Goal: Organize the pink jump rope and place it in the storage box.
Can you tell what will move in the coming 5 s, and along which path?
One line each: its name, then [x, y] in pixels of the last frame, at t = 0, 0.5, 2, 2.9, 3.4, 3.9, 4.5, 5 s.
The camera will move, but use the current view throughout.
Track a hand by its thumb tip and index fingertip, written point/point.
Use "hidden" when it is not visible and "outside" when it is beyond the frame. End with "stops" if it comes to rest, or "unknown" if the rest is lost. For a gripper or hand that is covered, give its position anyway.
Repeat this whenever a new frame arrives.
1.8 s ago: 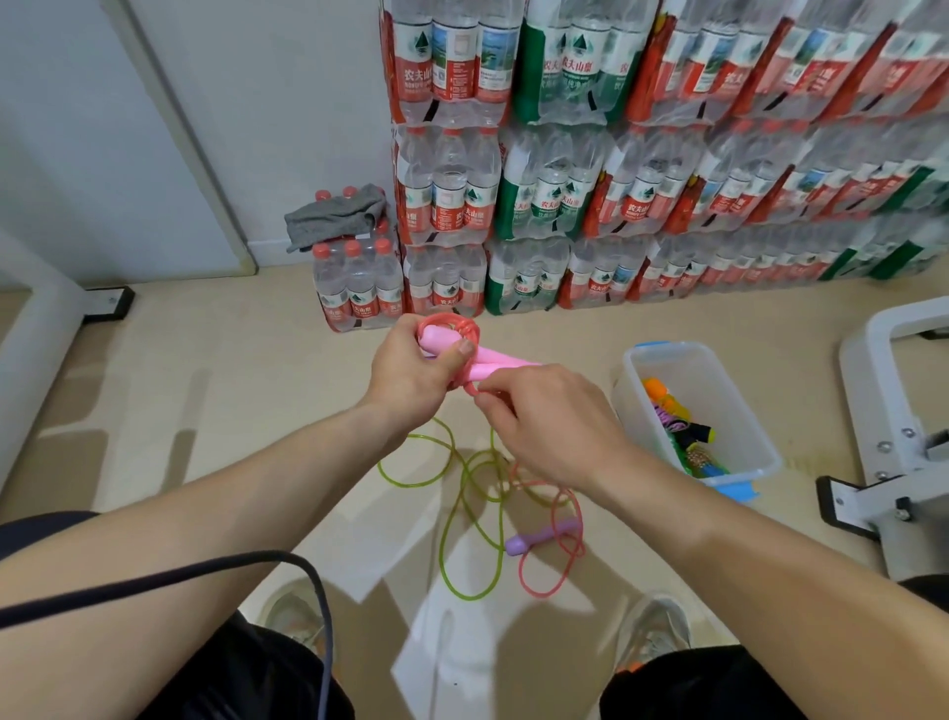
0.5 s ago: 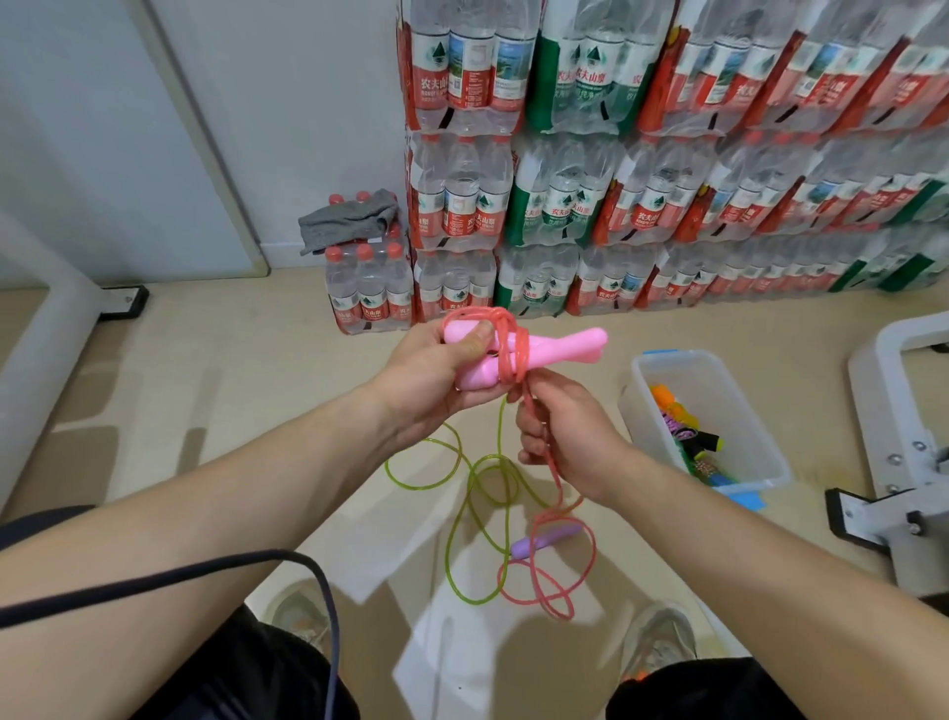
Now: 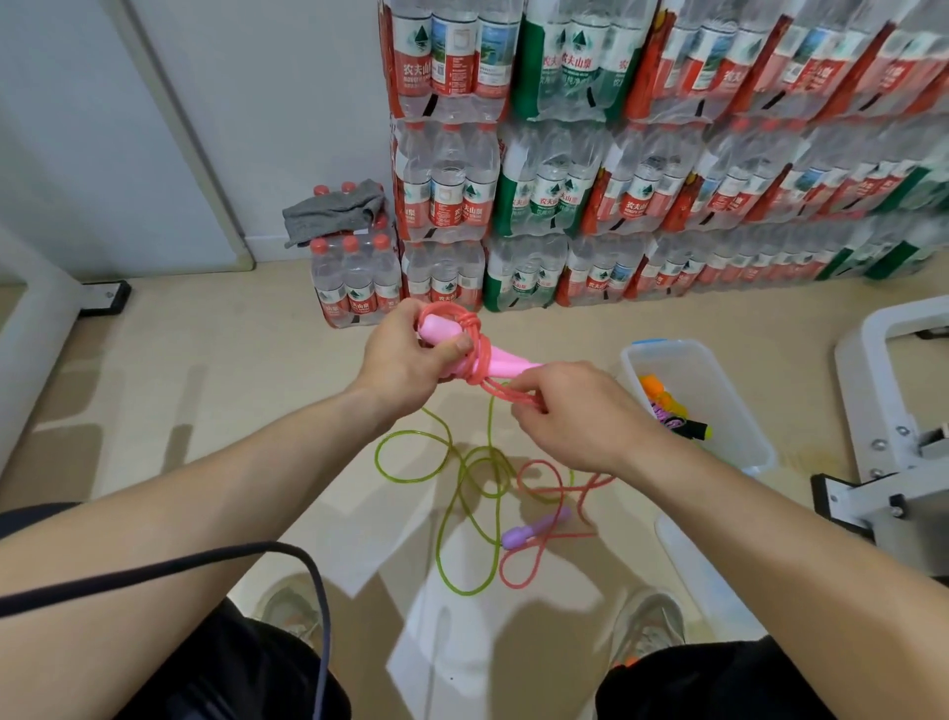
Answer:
pink jump rope: [476, 355] [531, 400] [523, 412] [476, 343] [513, 386] [506, 340] [485, 321] [457, 307]
left hand: [468, 338]/[450, 318] [520, 386]/[533, 361] [510, 392]/[522, 370] [462, 325]/[441, 311] [497, 363]/[503, 343] [478, 316]/[494, 305] [453, 297]/[461, 298] [422, 282]/[420, 290]
right hand: [518, 399]/[522, 414] [544, 380]/[563, 367] [537, 382]/[554, 388] [520, 376]/[519, 381] [544, 398]/[550, 376] [533, 347]/[541, 359] [518, 360]/[497, 352] [490, 366]/[490, 395]

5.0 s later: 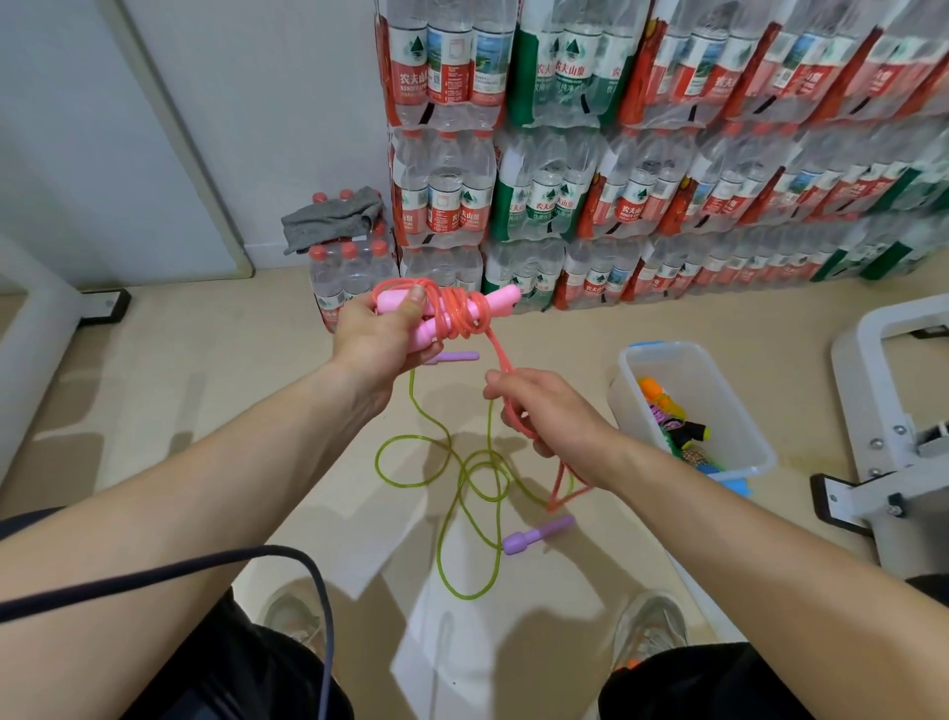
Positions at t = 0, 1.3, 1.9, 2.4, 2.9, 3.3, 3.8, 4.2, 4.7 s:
pink jump rope: [455, 312] [508, 381] [509, 350] [493, 346] [489, 341] [495, 354] [503, 372] [507, 365] [495, 351]
left hand: [420, 287]/[418, 295] [489, 356]/[480, 332] [476, 327]/[492, 320] [462, 323]/[468, 318] [462, 317]/[473, 315] [469, 329]/[483, 330] [476, 341]/[486, 343] [477, 334]/[486, 337] [463, 321]/[468, 331]
right hand: [488, 369]/[488, 398] [531, 339]/[549, 348] [539, 348]/[546, 377] [523, 379]/[513, 393] [535, 369]/[529, 383] [542, 387]/[534, 384] [532, 347]/[549, 382] [548, 356]/[547, 357] [557, 359]/[556, 346]

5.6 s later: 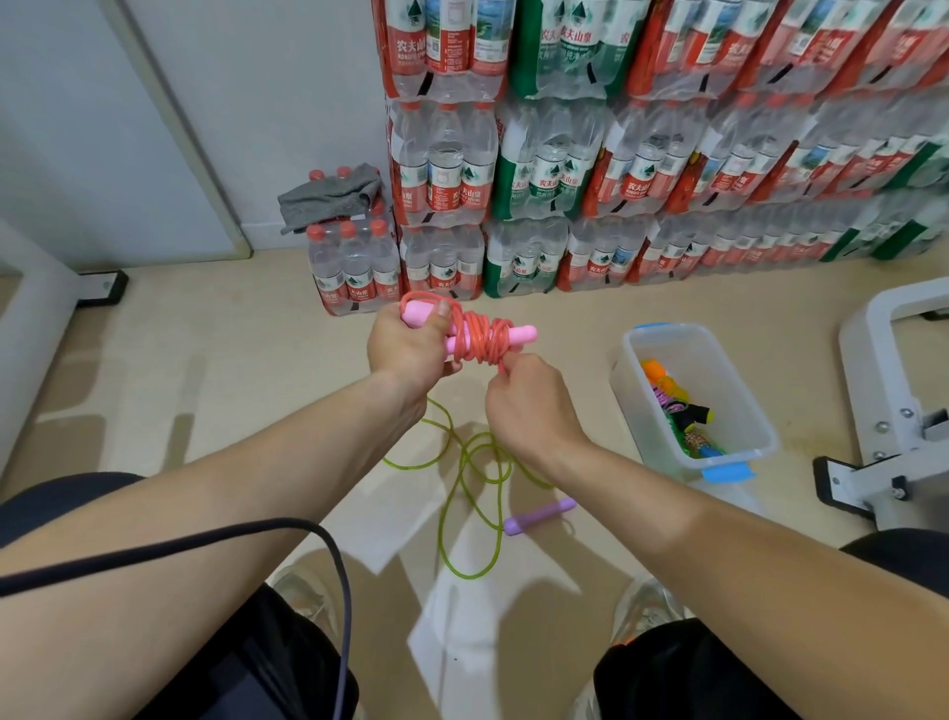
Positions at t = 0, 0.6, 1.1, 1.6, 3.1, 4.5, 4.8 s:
pink jump rope: [474, 336] [478, 314] [488, 318] [506, 342] [508, 382] [497, 378] [488, 391]
left hand: [440, 301]/[433, 309] [471, 298]/[447, 290] [499, 325]/[480, 307] [492, 297]/[508, 329] [482, 343]/[499, 356] [479, 336]/[485, 340] [472, 348]/[479, 348]
right hand: [512, 379]/[492, 381] [502, 373]/[477, 351] [502, 316]/[496, 345] [541, 303]/[522, 265] [509, 328]/[511, 365] [495, 333]/[509, 346] [493, 345]/[505, 360]

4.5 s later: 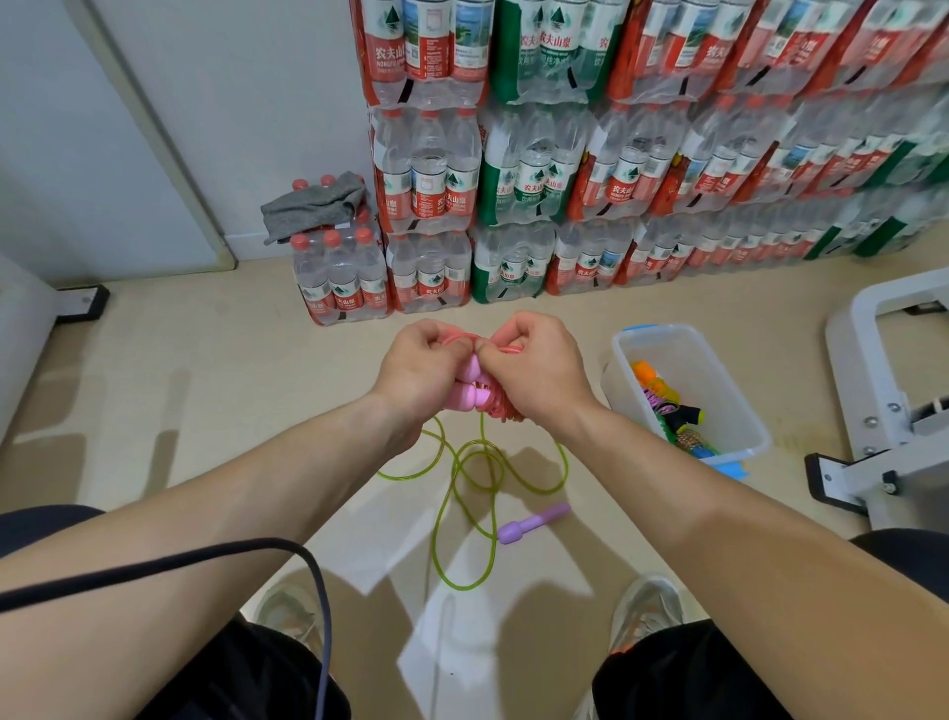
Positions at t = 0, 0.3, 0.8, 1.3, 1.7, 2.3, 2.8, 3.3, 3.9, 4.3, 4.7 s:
pink jump rope: [483, 386] [476, 399] [477, 396] [489, 397] [500, 387] [495, 387] [503, 390] [492, 392] [501, 405] [512, 403] [572, 377]
left hand: [464, 344]/[470, 348] [457, 356]/[465, 356] [451, 360]/[472, 361] [465, 362]/[488, 362] [458, 369]/[474, 350] [445, 360]/[478, 343] [467, 345]/[495, 343] [452, 383]/[455, 383] [481, 380]/[467, 392] [494, 379]/[459, 383] [557, 327]/[544, 329]
right hand: [481, 341]/[495, 353] [478, 353]/[491, 368] [470, 353]/[486, 363] [481, 354]/[497, 361] [500, 322]/[505, 355] [510, 343]/[489, 345] [461, 326]/[480, 335] [457, 424]/[462, 382] [473, 438]/[484, 385] [486, 433]/[506, 384] [550, 393]/[569, 358]

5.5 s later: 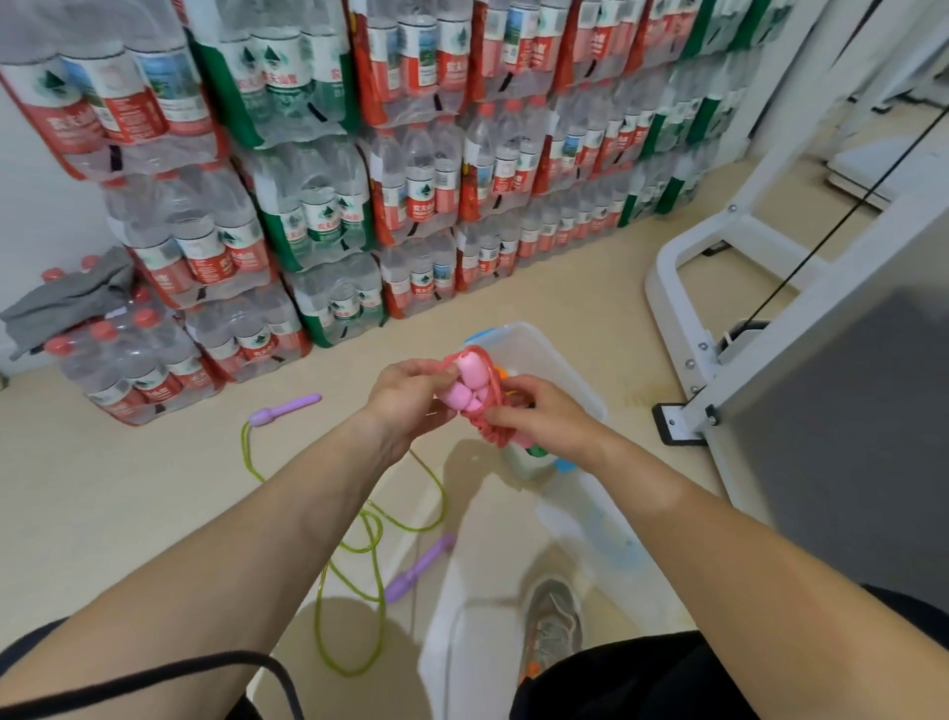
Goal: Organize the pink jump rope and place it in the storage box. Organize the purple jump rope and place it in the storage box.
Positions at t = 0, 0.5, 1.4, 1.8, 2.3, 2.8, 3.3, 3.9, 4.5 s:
pink jump rope: [482, 395] [516, 358] [532, 373] stops
purple-handled jump rope with green cord: [360, 531] [360, 531] [360, 531] [360, 531] [354, 526] [350, 506] [311, 482] [261, 499] [259, 501]
left hand: [458, 372]/[458, 375] [498, 349]/[501, 352] [394, 476]/[401, 488] [315, 596]/[320, 604] [340, 603]/[347, 612] [342, 525]/[344, 546] [166, 400]/[209, 453] [154, 414]/[156, 454] [219, 480]/[215, 483]
right hand: [482, 422]/[489, 400] [515, 368]/[532, 359] [452, 452]/[455, 453] [390, 586]/[397, 556] [385, 587]/[400, 584] [350, 533]/[340, 555] [225, 435]/[205, 459] [234, 501]/[213, 503] [199, 349]/[189, 388]

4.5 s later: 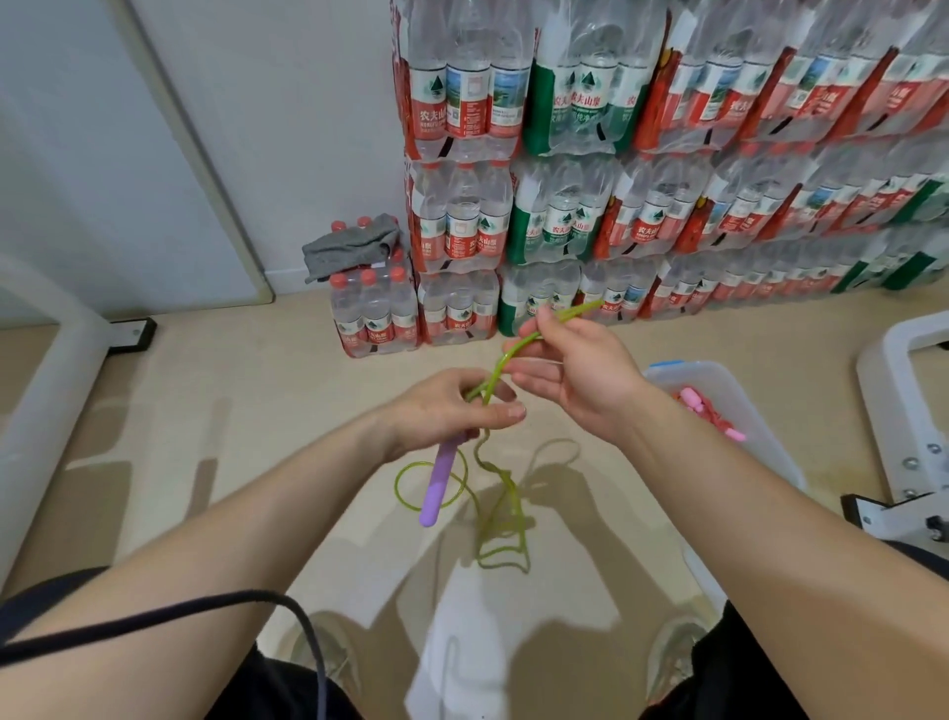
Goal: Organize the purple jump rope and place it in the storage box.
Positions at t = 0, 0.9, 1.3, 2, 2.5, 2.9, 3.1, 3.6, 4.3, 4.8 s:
purple-handled jump rope with green cord: [474, 445] [439, 401] [438, 404] [465, 458] [451, 490] [436, 502] [443, 492] [466, 467] [483, 485] [495, 484]
left hand: [529, 412]/[510, 415] [429, 290]/[418, 325] [321, 275]/[339, 304] [391, 407]/[392, 418] [427, 451]/[424, 458] [406, 427]/[418, 427] [413, 429]/[425, 425] [440, 376]/[461, 393] [529, 484]/[536, 478] [547, 413]/[548, 449]
right hand: [536, 306]/[521, 335] [455, 486]/[456, 498] [614, 454]/[616, 476] [590, 423]/[572, 405] [510, 462]/[501, 457] [479, 398]/[476, 379] [477, 420]/[484, 421] [473, 442]/[476, 433] [534, 457]/[502, 417] [552, 391]/[564, 405]

